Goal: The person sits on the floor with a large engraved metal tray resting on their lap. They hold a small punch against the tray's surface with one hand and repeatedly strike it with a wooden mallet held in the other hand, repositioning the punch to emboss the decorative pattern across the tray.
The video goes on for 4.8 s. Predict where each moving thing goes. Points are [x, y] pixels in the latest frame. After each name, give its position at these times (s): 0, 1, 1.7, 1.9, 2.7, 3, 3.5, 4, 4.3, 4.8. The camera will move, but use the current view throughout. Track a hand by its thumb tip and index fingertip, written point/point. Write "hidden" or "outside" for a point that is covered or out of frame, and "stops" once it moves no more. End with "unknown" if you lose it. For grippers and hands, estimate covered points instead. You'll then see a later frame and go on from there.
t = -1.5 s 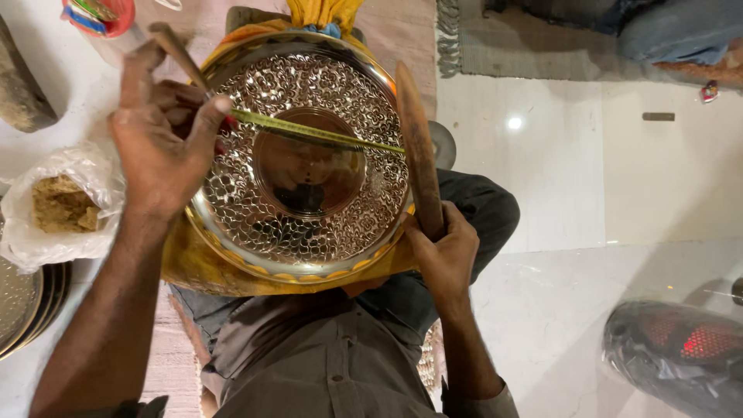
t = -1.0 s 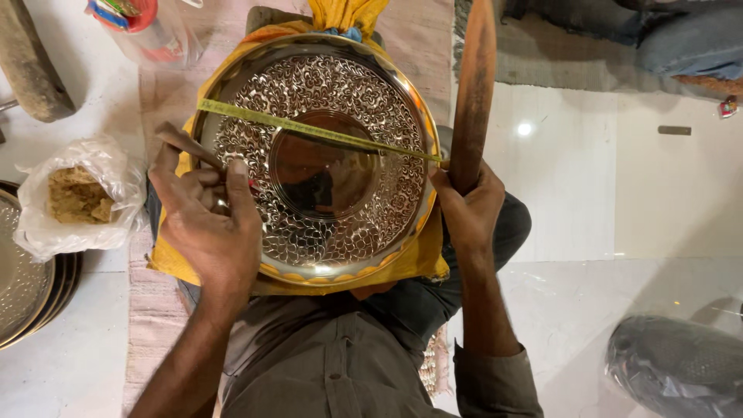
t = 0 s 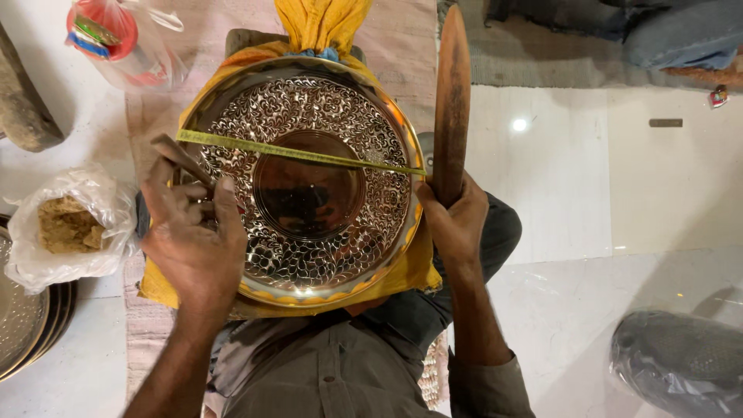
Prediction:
wooden mallet stick: [450, 107] [434, 160] [506, 197] [481, 195] [431, 157] [429, 153] [425, 161] [451, 157] [532, 144] [560, 151]
small metal punch: [185, 161] [181, 216] [403, 183] [410, 191] [405, 181] [403, 184] [401, 195] [404, 201] [403, 205] [405, 208]
left hand: [228, 178]/[166, 151] [219, 233]/[170, 211] [398, 213]/[421, 172] [397, 218]/[422, 179] [397, 212]/[421, 165] [390, 211]/[413, 168] [386, 222]/[416, 177] [385, 231]/[413, 187] [385, 235]/[417, 189] [388, 236]/[420, 196]
right hand: [420, 183]/[429, 180] [407, 237]/[414, 230] [474, 247]/[484, 250] [477, 244]/[488, 241] [466, 193]/[470, 178] [466, 187]/[471, 177] [460, 191]/[467, 185] [459, 199]/[467, 190] [458, 199]/[466, 196] [462, 200]/[472, 197]

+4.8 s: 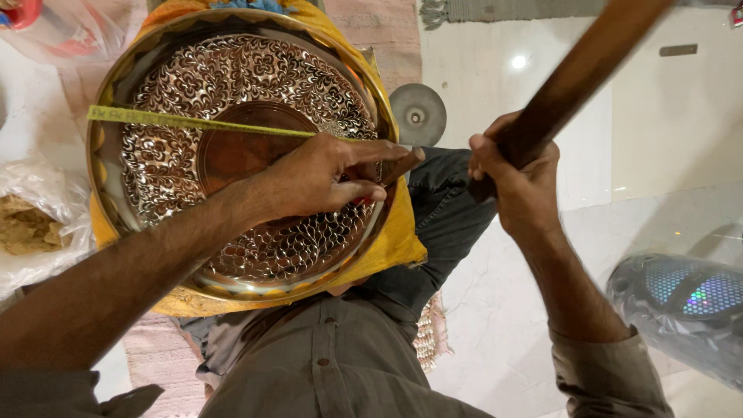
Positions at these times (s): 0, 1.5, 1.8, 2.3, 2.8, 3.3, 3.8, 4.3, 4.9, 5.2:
wooden mallet stick: [565, 87] [392, 111] [400, 98] [443, 58] [402, 117] [433, 110] [415, 122] [483, 130] [425, 120] [487, 120]
small metal punch: [401, 167] [383, 153] [386, 154] [389, 157] [393, 158] [398, 157] [397, 161] stops
left hand: [386, 199]/[416, 153] [378, 185]/[391, 135] [379, 188]/[393, 140] [381, 191]/[398, 139] [381, 193]/[404, 132] [388, 189]/[409, 135] [383, 195]/[406, 140] [380, 197]/[404, 143] [378, 199]/[403, 145] [378, 197]/[408, 146]
right hand: [461, 152]/[471, 147] [446, 131]/[447, 118] [449, 133]/[447, 117] [448, 145]/[454, 122] [456, 149]/[457, 134] [460, 156]/[466, 140] [458, 159]/[467, 145] [462, 163]/[464, 149] [458, 166]/[465, 156] [454, 162]/[463, 160]

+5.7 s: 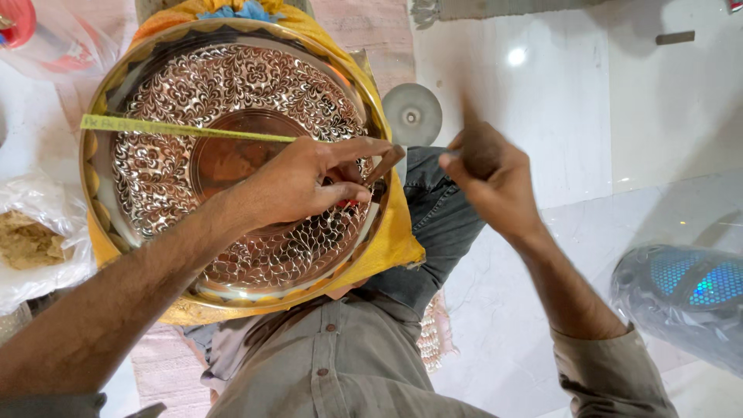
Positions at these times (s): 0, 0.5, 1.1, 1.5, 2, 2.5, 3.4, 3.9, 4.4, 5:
wooden mallet stick: [474, 125] [463, 134] [440, 93] [360, 69] [382, 31] [406, 34] [385, 55] [442, 51] [442, 114] [493, 136]
small metal punch: [384, 166] [384, 168] [327, 145] [327, 146] [327, 144] [330, 144] [333, 148] [334, 150] [359, 156] [389, 177]
left hand: [366, 195]/[396, 145] [368, 201]/[395, 147] [340, 181]/[329, 124] [340, 180]/[325, 124] [330, 179]/[324, 127] [335, 182]/[325, 127] [336, 184]/[334, 131] [332, 194]/[331, 138] [353, 197]/[364, 141] [369, 206]/[398, 166]
right hand: [445, 161]/[455, 156] [445, 164]/[453, 157] [446, 162]/[465, 152] [417, 117]/[422, 99] [385, 104]/[393, 86] [392, 104]/[400, 89] [406, 123]/[410, 109] [411, 128]/[419, 114] [440, 196]/[455, 175] [469, 201]/[482, 202]

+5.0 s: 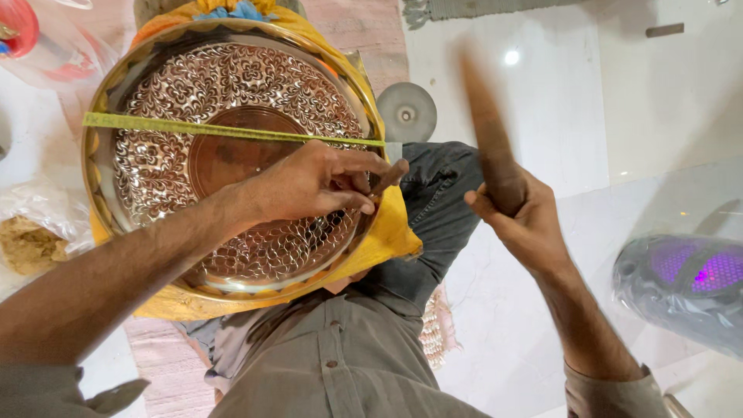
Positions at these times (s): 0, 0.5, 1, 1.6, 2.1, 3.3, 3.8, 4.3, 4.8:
wooden mallet stick: [490, 134] [439, 161] [441, 149] [495, 134] [432, 166] [384, 114] [321, 98] [351, 30] [335, 46]
small metal punch: [389, 179] [389, 179] [392, 180] [395, 184] [390, 192] [315, 163] [315, 157] stops
left hand: [370, 208]/[397, 168] [373, 212]/[400, 174] [372, 211]/[400, 172] [376, 211]/[407, 171] [380, 212]/[414, 178] [339, 190]/[316, 159] [338, 182]/[314, 145] [339, 184]/[319, 142] [334, 189]/[314, 148]
right hand: [470, 199]/[482, 199] [464, 190]/[472, 174] [463, 186]/[471, 174] [461, 188]/[465, 176] [467, 189]/[470, 178] [441, 157]/[453, 138] [390, 102]/[385, 78] [366, 91]/[361, 56] [384, 107]/[373, 82]

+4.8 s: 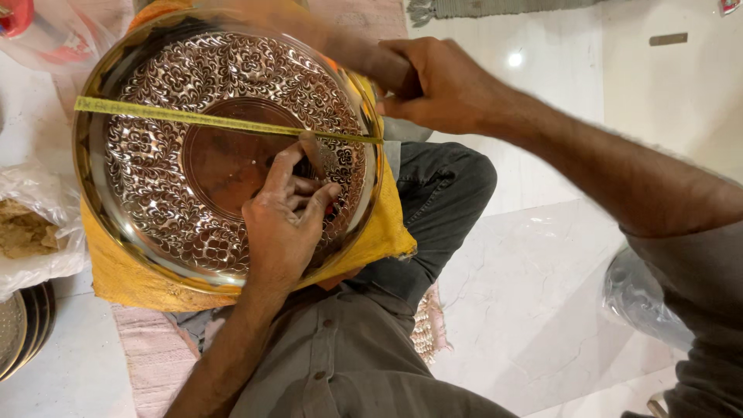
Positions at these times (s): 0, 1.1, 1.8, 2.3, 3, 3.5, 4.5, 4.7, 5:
wooden mallet stick: [337, 44] [373, 48] [334, 99] [300, 102] [288, 103] [318, 45] [305, 73] [355, 54] [313, 137]
small metal punch: [313, 156] [318, 156] [315, 157] [287, 180] [299, 174] [303, 173] [313, 173] [314, 173] [319, 179]
left hand: [331, 190]/[312, 147] [332, 190]/[314, 144] [331, 184]/[314, 140] [321, 198]/[288, 172] [326, 197]/[295, 165] [329, 197]/[302, 165] [331, 201]/[314, 158] [332, 201]/[316, 158] [335, 205]/[318, 163]
right hand: [385, 108]/[375, 82] [390, 111]/[389, 90] [412, 124]/[409, 96] [398, 116]/[397, 95] [347, 115]/[338, 98] [343, 115]/[336, 84] [388, 133]/[372, 109] [383, 126]/[384, 106] [401, 133]/[390, 115]

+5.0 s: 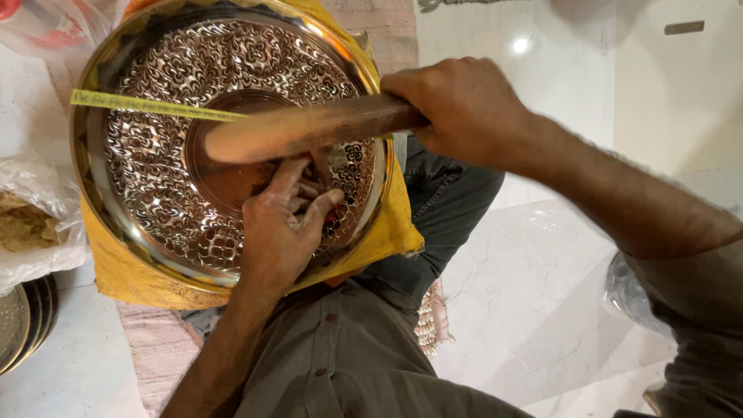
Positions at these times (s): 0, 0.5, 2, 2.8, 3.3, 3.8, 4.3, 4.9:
wooden mallet stick: [316, 125] [328, 121] [384, 72] [451, 52] [365, 105] [456, 127] [518, 124] [425, 166]
small metal punch: [322, 170] [327, 166] [327, 159] [324, 154] [325, 152] [380, 179] [387, 182] [386, 190]
left hand: [338, 196]/[321, 153] [341, 191]/[322, 150] [339, 193]/[328, 147] [342, 183]/[323, 146] [340, 181]/[322, 149] [363, 209]/[388, 166] [362, 211]/[401, 170] [366, 212]/[399, 172]
right hand: [406, 122]/[395, 104] [407, 127]/[396, 102] [432, 142]/[442, 123] [419, 116]/[429, 104] [459, 114]/[447, 96] [447, 216]/[461, 186] [460, 199]/[470, 197] [451, 199]/[462, 189]

